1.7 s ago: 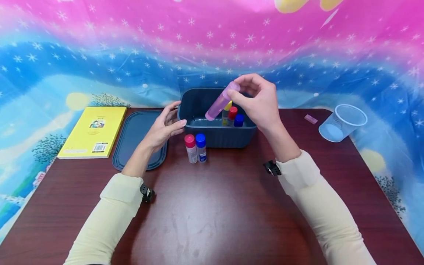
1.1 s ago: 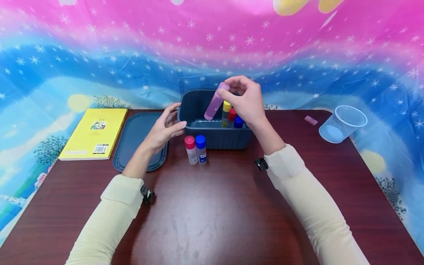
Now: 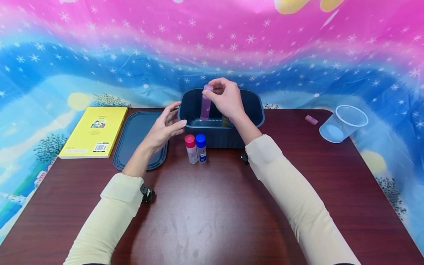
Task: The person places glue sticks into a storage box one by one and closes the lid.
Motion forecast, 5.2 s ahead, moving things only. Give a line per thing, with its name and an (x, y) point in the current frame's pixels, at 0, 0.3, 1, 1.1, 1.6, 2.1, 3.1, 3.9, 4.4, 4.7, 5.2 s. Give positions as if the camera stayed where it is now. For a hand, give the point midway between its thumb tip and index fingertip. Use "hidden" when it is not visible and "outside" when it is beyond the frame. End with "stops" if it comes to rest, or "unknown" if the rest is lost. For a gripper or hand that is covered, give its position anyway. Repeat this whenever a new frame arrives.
purple glue stick: (206, 103) (202, 104) (200, 110) stops
right hand: (207, 87) (203, 88) (199, 99) (200, 99) (200, 101) (201, 96) (203, 95) (206, 114) (204, 129) (202, 138) (199, 140)

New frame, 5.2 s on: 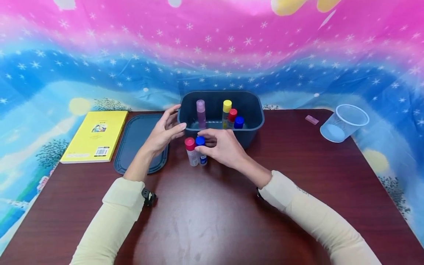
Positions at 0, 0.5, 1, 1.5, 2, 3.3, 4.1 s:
blue-capped glue stick: (201, 151) (203, 151) (208, 144) (211, 134) (212, 124) (210, 107) (206, 112)
right hand: (198, 142) (202, 142) (208, 133) (217, 123) (225, 111) (217, 93) (206, 100)

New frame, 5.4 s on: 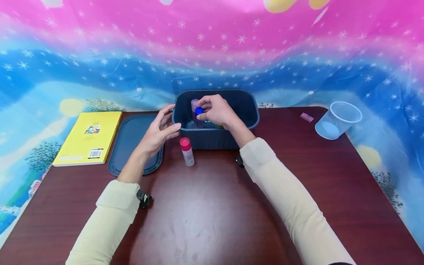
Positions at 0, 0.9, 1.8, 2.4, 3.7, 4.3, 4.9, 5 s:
clear glue stick with pinkish-red cap: (187, 152) (187, 152) (187, 152) (187, 152) (186, 152) (184, 144) (189, 128) (190, 126)
right hand: (198, 111) (199, 105) (192, 115) (190, 135) (183, 144) (185, 134) (201, 119) (203, 116)

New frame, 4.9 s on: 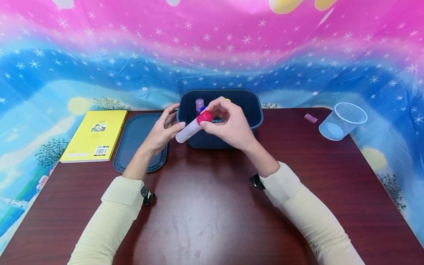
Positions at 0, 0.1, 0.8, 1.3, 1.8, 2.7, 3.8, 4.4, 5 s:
clear glue stick with pinkish-red cap: (193, 127) (195, 125) (208, 110) (213, 113) (212, 116) (211, 121) stops
left hand: (183, 112) (184, 112) (183, 113) (184, 112) (183, 112) (183, 112) (184, 112) (177, 113) (151, 118)
right hand: (206, 118) (208, 115) (220, 101) (218, 102) (213, 107) (210, 118) (211, 120) (222, 108) (252, 97)

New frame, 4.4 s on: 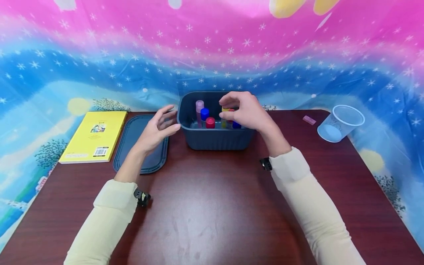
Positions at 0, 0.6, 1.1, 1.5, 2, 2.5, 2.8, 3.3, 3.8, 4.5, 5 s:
dark blue-gray box lid: (140, 143) (140, 143) (140, 143) (140, 143) (148, 143) (150, 138) (150, 138) (148, 135) (142, 121) (140, 101) (158, 89)
left hand: (178, 115) (151, 119) (133, 124) (129, 130) (127, 139) (126, 140) (125, 138) (122, 134) (115, 121) (111, 106) (130, 100)
right hand: (222, 109) (252, 99) (262, 103) (264, 105) (262, 107) (262, 107) (261, 108) (262, 108) (262, 109) (264, 99) (238, 88)

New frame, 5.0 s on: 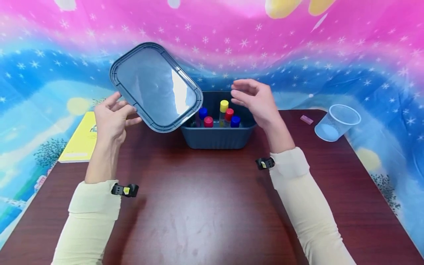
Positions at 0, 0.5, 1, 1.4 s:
dark blue-gray box lid: (156, 88) (175, 82) (198, 55) (199, 49)
left hand: (129, 99) (148, 93) (144, 58) (153, 24)
right hand: (235, 88) (219, 91) (241, 71) (246, 66)

